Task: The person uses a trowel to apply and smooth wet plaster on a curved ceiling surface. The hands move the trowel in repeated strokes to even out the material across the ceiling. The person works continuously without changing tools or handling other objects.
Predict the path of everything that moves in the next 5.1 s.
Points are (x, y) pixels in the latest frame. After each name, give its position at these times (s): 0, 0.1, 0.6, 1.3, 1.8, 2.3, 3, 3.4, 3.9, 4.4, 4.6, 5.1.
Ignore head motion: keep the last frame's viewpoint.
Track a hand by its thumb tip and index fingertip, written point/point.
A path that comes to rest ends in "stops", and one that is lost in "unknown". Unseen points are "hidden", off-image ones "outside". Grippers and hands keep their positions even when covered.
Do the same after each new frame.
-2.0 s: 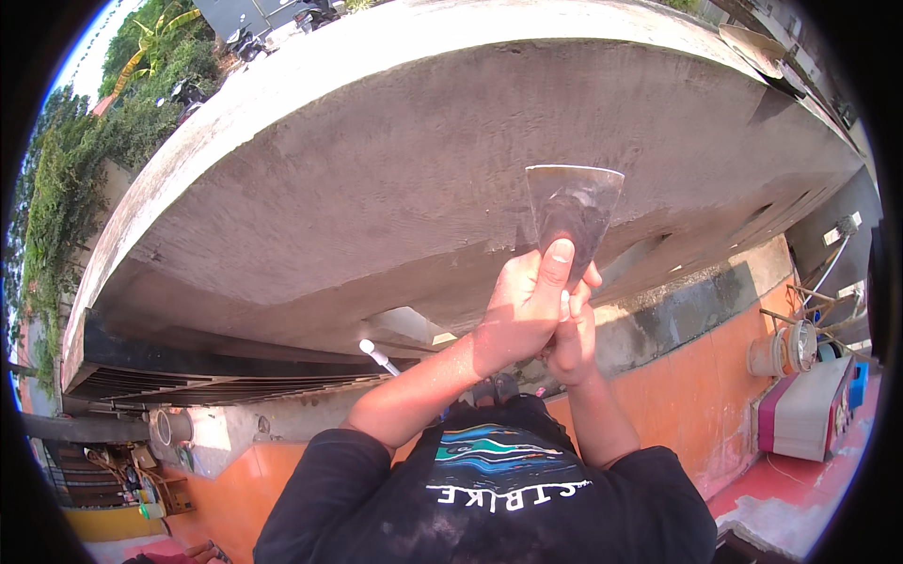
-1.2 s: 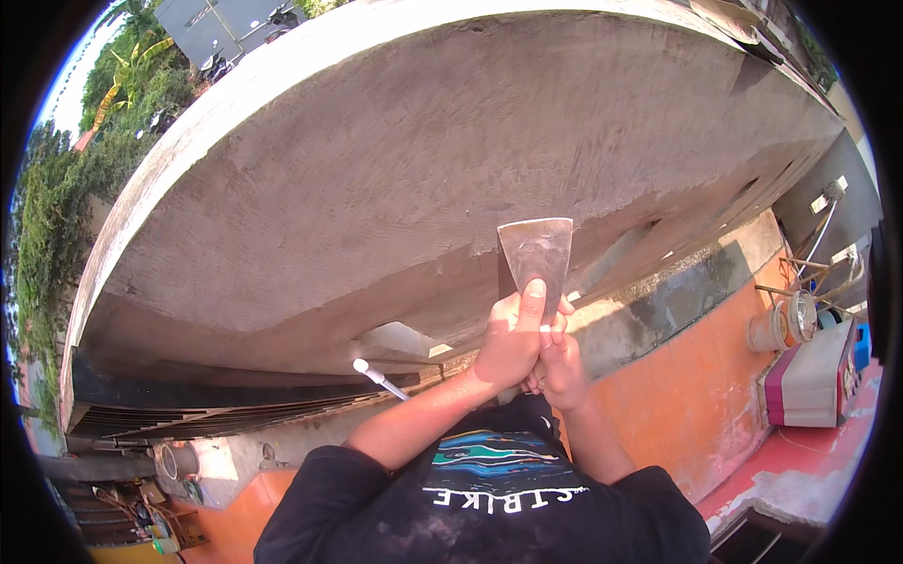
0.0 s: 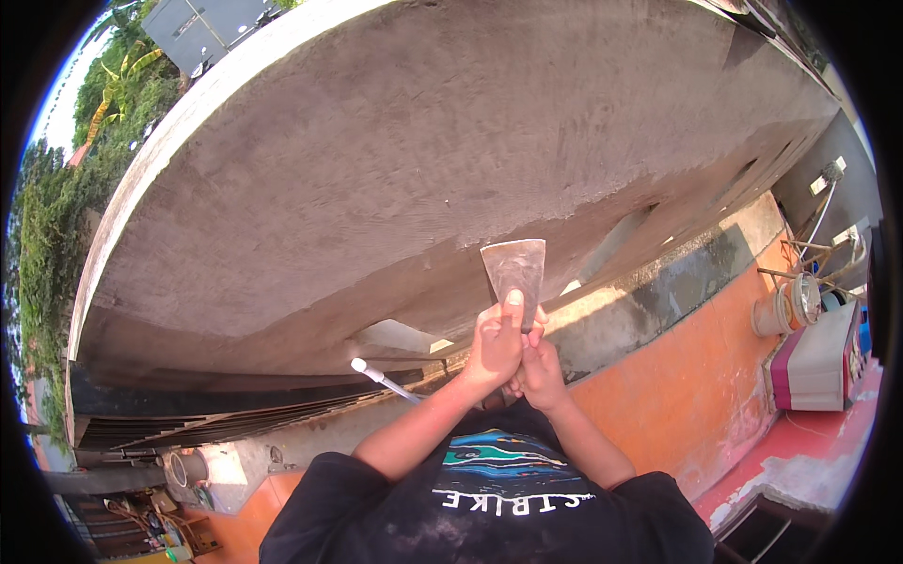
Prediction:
metal putty knife (trowel): (516, 286) (519, 282) (523, 287) (540, 234) (522, 278) (547, 264) (506, 260) (529, 281) (535, 265) (523, 280) (524, 279) (539, 252)
left hand: (515, 290)/(538, 322) (518, 279)/(542, 312) (523, 291)/(549, 322) (537, 257)/(563, 291) (523, 285)/(550, 314) (538, 274)/(581, 301) (506, 267)/(551, 292) (529, 288)/(560, 315) (532, 270)/(561, 301) (521, 286)/(548, 317) (522, 287)/(551, 316) (534, 257)/(561, 291)
right hand: (523, 336)/(510, 357) (525, 329)/(510, 348) (535, 341)/(516, 365) (549, 307)/(528, 335) (535, 332)/(525, 359) (557, 322)/(553, 338) (531, 316)/(529, 335) (544, 332)/(534, 358) (541, 315)/(529, 345) (534, 329)/(515, 353) (532, 332)/(519, 354) (538, 305)/(520, 332)

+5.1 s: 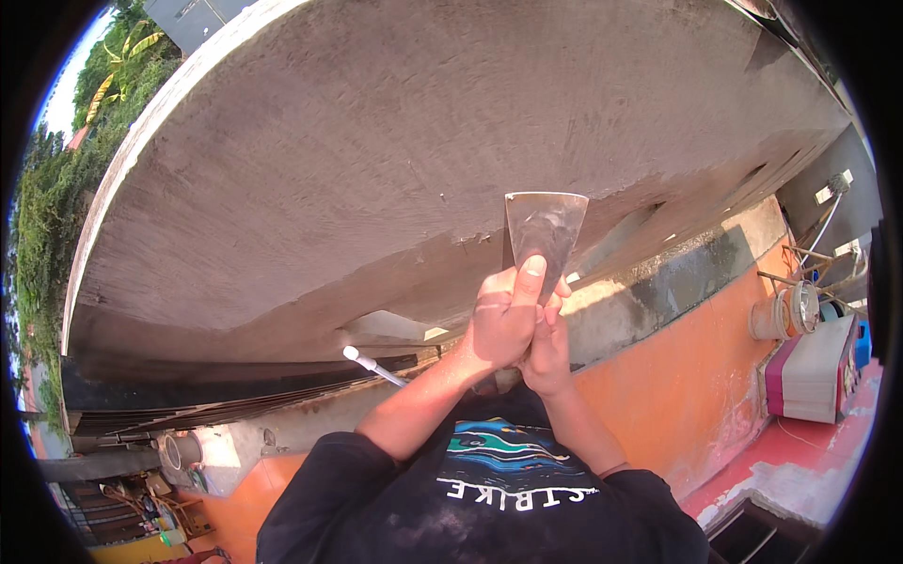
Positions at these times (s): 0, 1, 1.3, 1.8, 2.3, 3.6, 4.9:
metal putty knife (trowel): (540, 248) (484, 226) (525, 281) (507, 243) (522, 276) (527, 240) (525, 278)
left hand: (535, 255)/(561, 291) (494, 254)/(542, 285) (525, 285)/(551, 323) (504, 260)/(544, 298) (516, 284)/(549, 320) (520, 265)/(544, 312) (526, 293)/(546, 337)
right hand: (536, 304)/(516, 330) (507, 306)/(519, 324) (526, 334)/(520, 355) (512, 311)/(510, 331) (526, 331)/(519, 359) (534, 308)/(509, 315) (535, 327)/(517, 330)

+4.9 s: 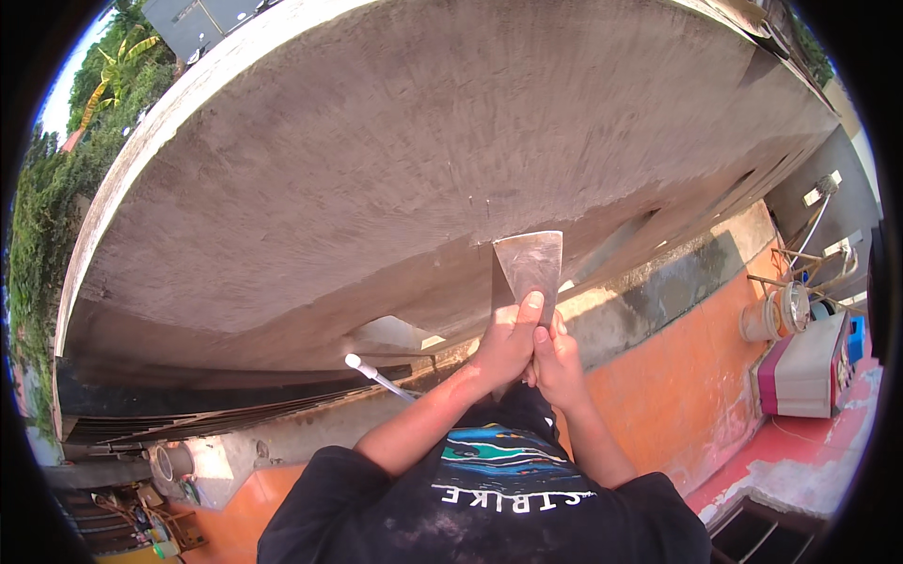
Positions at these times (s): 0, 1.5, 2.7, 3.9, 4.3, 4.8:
metal putty knife (trowel): (533, 282) (547, 279) (527, 279) (541, 282) (505, 264) (531, 286)
left hand: (536, 295)/(554, 338) (552, 287)/(572, 335) (529, 287)/(544, 334) (536, 287)/(552, 340) (508, 276)/(538, 321) (529, 296)/(545, 345)
right hand: (544, 328)/(525, 332) (556, 326)/(536, 351) (539, 322)/(513, 346) (547, 325)/(525, 345) (523, 313)/(511, 332) (539, 331)/(515, 360)

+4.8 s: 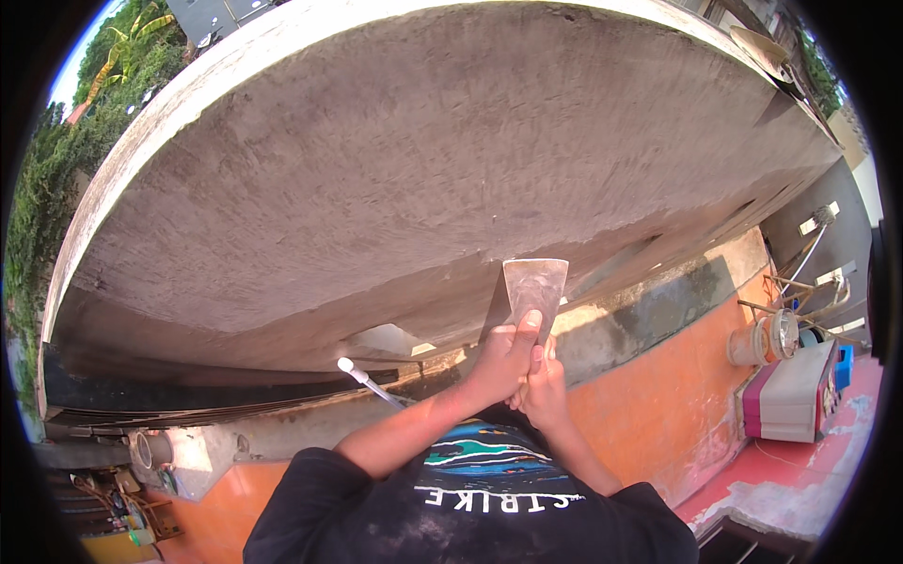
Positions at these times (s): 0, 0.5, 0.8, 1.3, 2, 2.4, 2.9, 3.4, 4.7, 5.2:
metal putty knife (trowel): (533, 303) (539, 295) (533, 305) (544, 302) (490, 271) (536, 308) (510, 275) (530, 301) (532, 310) (513, 300)
left hand: (532, 313)/(544, 362) (538, 302)/(550, 354) (529, 313)/(544, 360) (539, 308)/(557, 358) (489, 295)/(527, 332) (532, 314)/(551, 361) (505, 297)/(532, 334) (520, 302)/(541, 347) (532, 317)/(546, 363) (513, 306)/(528, 357)
right hand: (538, 348)/(512, 375) (547, 342)/(511, 365) (537, 348)/(514, 372) (547, 346)/(521, 369) (510, 334)/(502, 342) (540, 356)/(520, 373) (517, 339)/(505, 325) (526, 337)/(513, 354) (534, 354)/(516, 356) (517, 348)/(501, 341)

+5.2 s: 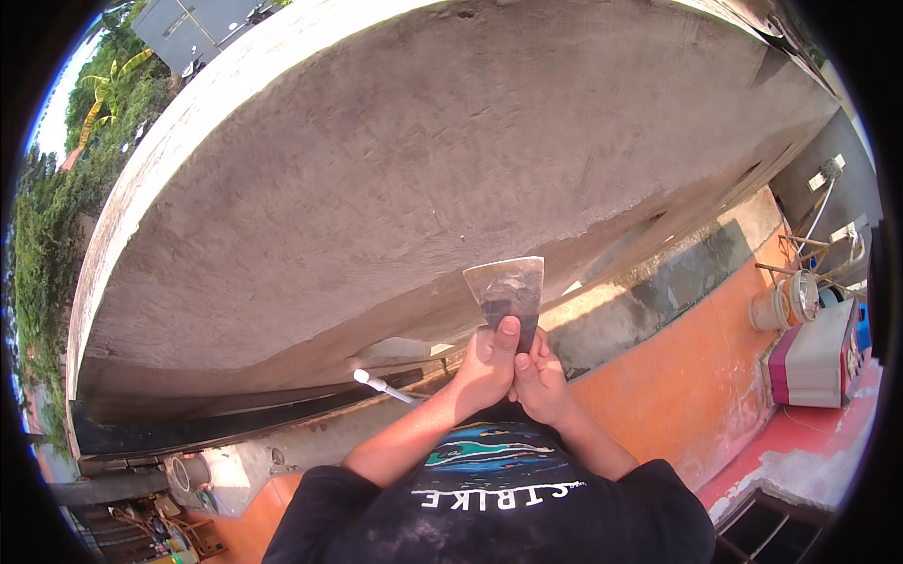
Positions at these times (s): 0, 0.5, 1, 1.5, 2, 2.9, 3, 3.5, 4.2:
metal putty knife (trowel): (509, 306) (504, 299) (527, 305) (522, 300) (542, 308) (529, 305) (530, 305) (508, 287) (527, 310)
left hand: (506, 316)/(531, 360) (504, 313)/(536, 344) (523, 314)/(545, 356) (519, 306)/(539, 354) (537, 316)/(561, 358) (521, 314)/(552, 352) (522, 314)/(552, 351) (503, 304)/(541, 333) (523, 318)/(545, 360)
right hand: (518, 354)/(503, 346) (518, 346)/(503, 351) (533, 346)/(519, 359) (533, 341)/(519, 362) (555, 348)/(531, 370) (534, 342)/(521, 344) (536, 342)/(521, 345) (523, 340)/(508, 324) (535, 349)/(518, 345)

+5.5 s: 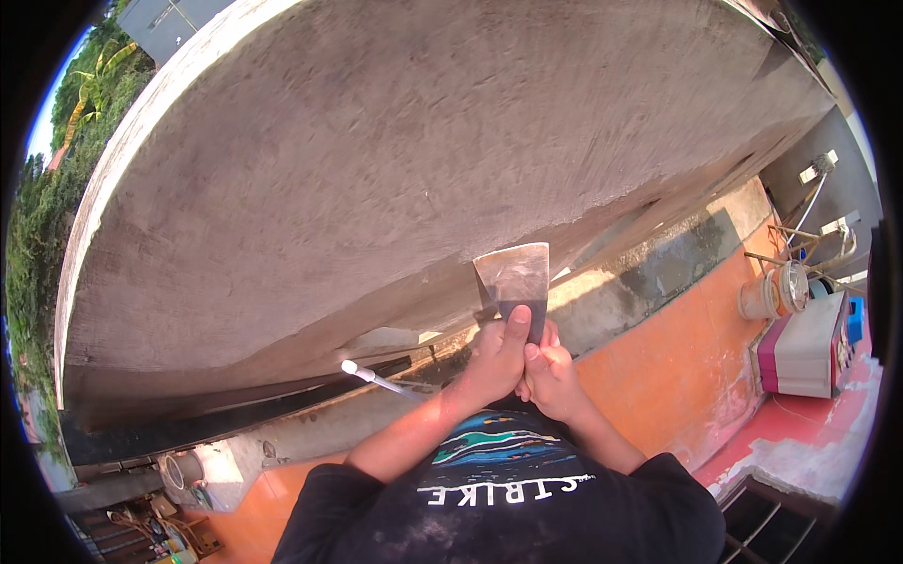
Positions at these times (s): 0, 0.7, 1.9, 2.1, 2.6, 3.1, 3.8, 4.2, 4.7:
metal putty knife (trowel): (518, 296) (524, 293) (519, 289) (509, 207) (518, 286) (522, 280) (528, 277) (511, 266) (522, 265)
left hand: (519, 307)/(542, 352) (525, 299)/(541, 347) (516, 285)/(537, 302) (522, 250)/(551, 267) (516, 293)/(542, 314) (520, 288)/(548, 303) (521, 284)/(550, 294) (504, 273)/(540, 289) (517, 273)/(549, 287)
right hand: (530, 347)/(519, 374) (531, 353)/(513, 364) (547, 330)/(519, 331) (584, 301)/(534, 300) (551, 333)/(524, 344) (560, 328)/(546, 347) (560, 319)/(551, 345) (552, 301)/(549, 338) (559, 299)/(554, 329)

